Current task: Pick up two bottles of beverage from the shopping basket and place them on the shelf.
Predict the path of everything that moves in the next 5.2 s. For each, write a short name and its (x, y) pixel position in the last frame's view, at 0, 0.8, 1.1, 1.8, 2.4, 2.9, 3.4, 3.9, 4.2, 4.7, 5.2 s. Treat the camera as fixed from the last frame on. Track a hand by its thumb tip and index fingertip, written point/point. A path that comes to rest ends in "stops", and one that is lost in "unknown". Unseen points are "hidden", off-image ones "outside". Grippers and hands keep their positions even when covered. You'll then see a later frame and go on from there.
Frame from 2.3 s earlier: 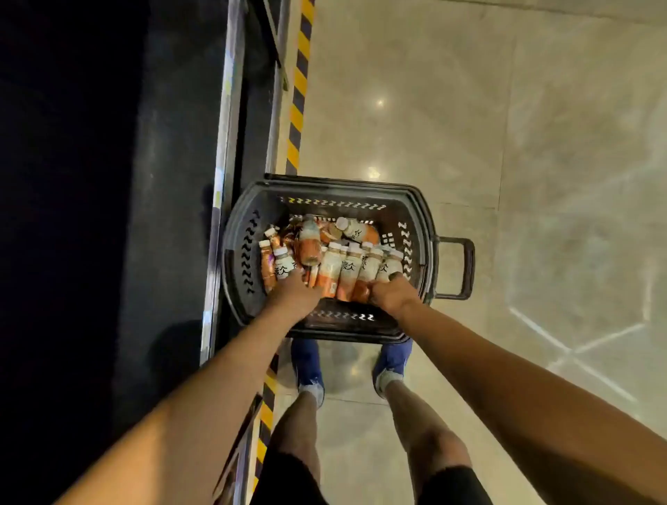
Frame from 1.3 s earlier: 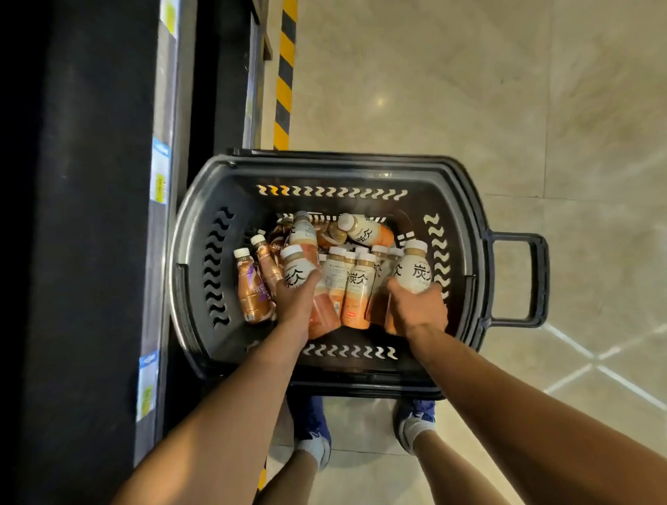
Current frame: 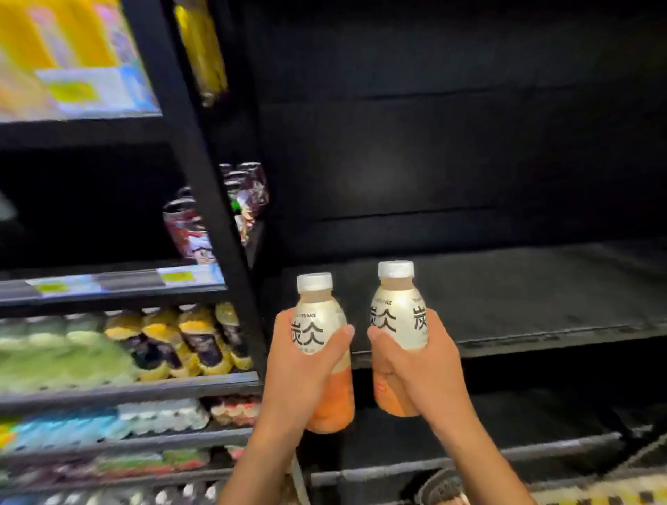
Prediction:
white and orange Tanbing latte bottle: (323, 354) outside (59, 215) (128, 186) (141, 178) (144, 176) (131, 176) stops
white and orange Tanbing latte bottle: (398, 339) (6, 245) (88, 209) (154, 185) (167, 176) (171, 174) (154, 174) stops
left hand: (348, 329)/(321, 314) outside (40, 187)/(67, 201) (130, 182)/(116, 176) (144, 175)/(136, 173) (149, 174)/(143, 174) (119, 174)/(121, 180) (80, 264)/(108, 256) (226, 417)/(223, 404) outside outside
right hand: (373, 331)/(394, 319) outside/(27, 230) (58, 203)/(94, 214) (125, 187)/(168, 178) (150, 188)/(184, 179) (156, 189)/(186, 178) (141, 185)/(158, 189) (107, 261)/(133, 270) (243, 450)/(252, 502) outside outside

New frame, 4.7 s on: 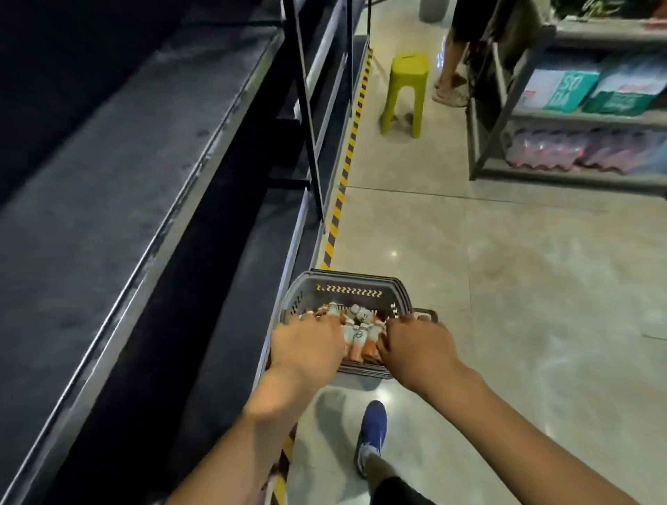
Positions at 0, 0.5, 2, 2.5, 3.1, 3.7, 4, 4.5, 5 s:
white and orange Tanbing latte bottle: (332, 312) (332, 312) (338, 225) (106, 240) hidden hidden hidden hidden hidden
white and orange Tanbing latte bottle: (359, 343) (359, 343) (386, 225) (232, 195) hidden hidden hidden hidden hidden
left hand: (327, 327)/(323, 324) (347, 312)/(342, 312) (353, 219)/(339, 213) (150, 220)/(97, 211) unknown
right hand: (380, 330)/(389, 327) (373, 321)/(379, 315) (369, 212)/(381, 211) (180, 186)/(187, 158) unknown

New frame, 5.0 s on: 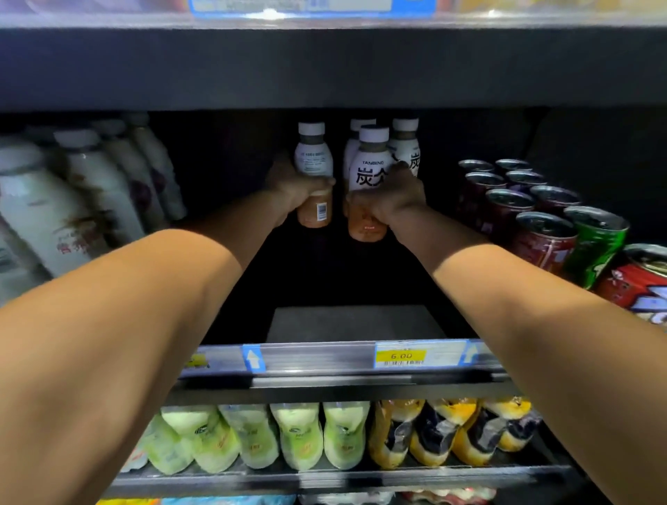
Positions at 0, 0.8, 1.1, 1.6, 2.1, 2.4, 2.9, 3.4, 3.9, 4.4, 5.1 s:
white and orange Tanbing latte bottle: (314, 175) (322, 170) (324, 170) (321, 169) (322, 168) (317, 140) stops
left hand: (335, 182)/(306, 163) (336, 175)/(309, 167) (338, 175)/(310, 168) (338, 175)/(317, 167) (331, 159)/(308, 168) (350, 169)/(341, 192) outside outside outside outside outside
right hand: (344, 195)/(380, 173) (340, 198)/(374, 177) (343, 199)/(375, 176) (338, 197)/(369, 177) (343, 196)/(380, 178) (384, 189)/(397, 191) outside outside outside outside outside

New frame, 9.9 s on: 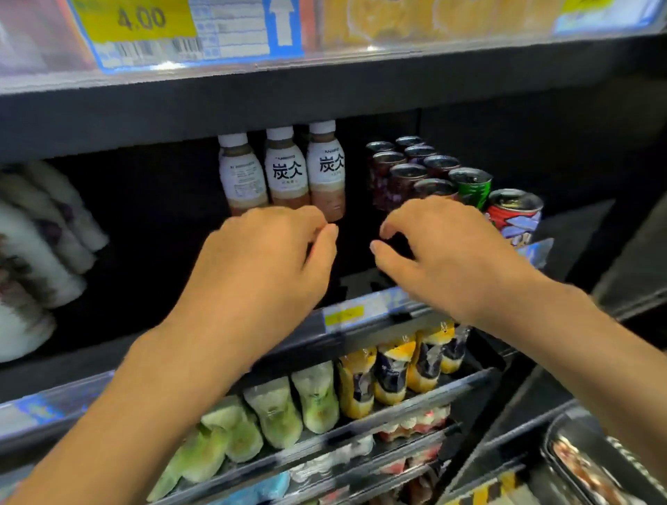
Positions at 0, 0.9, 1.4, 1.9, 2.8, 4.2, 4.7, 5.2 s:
brown Nescafe coffee bottle: hidden (585, 475) (585, 475) (585, 475) (600, 469) outside (537, 424) (169, 289)
brown Nescafe coffee bottle: hidden hidden hidden (631, 478) (643, 488) outside outside (255, 261)
left hand: (336, 221)/(327, 241) outside outside (598, 475)/(585, 452) (599, 483)/(601, 458) outside (565, 404)/(488, 360) (193, 267)/(178, 261)
right hand: (370, 238)/(388, 245) outside outside (628, 500)/(634, 488) (629, 494)/(645, 499) outside outside/(593, 355) (213, 273)/(233, 258)

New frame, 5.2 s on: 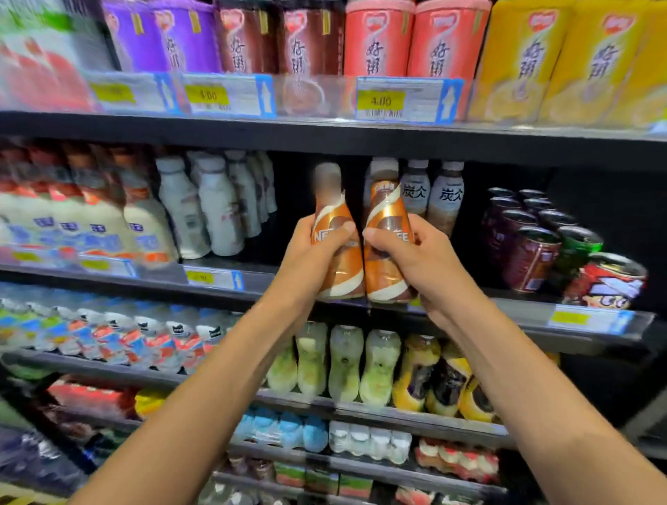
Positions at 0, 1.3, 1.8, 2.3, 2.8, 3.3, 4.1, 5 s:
brown Nescafe coffee bottle: (337, 233) (322, 193) (327, 186) (327, 182) (326, 180) (320, 182) hidden hidden
brown Nescafe coffee bottle: (388, 232) (346, 195) (351, 187) (349, 181) (349, 180) (340, 185) hidden hidden
left hand: (352, 226)/(340, 224) (335, 210)/(326, 189) (335, 198)/(318, 186) (328, 189)/(318, 183) (323, 193)/(318, 185) (338, 212)/(338, 212) outside outside
right hand: (363, 231)/(373, 230) (356, 192)/(363, 180) (353, 185)/(360, 180) (348, 184)/(357, 180) (341, 191)/(367, 171) (357, 222)/(362, 223) outside outside

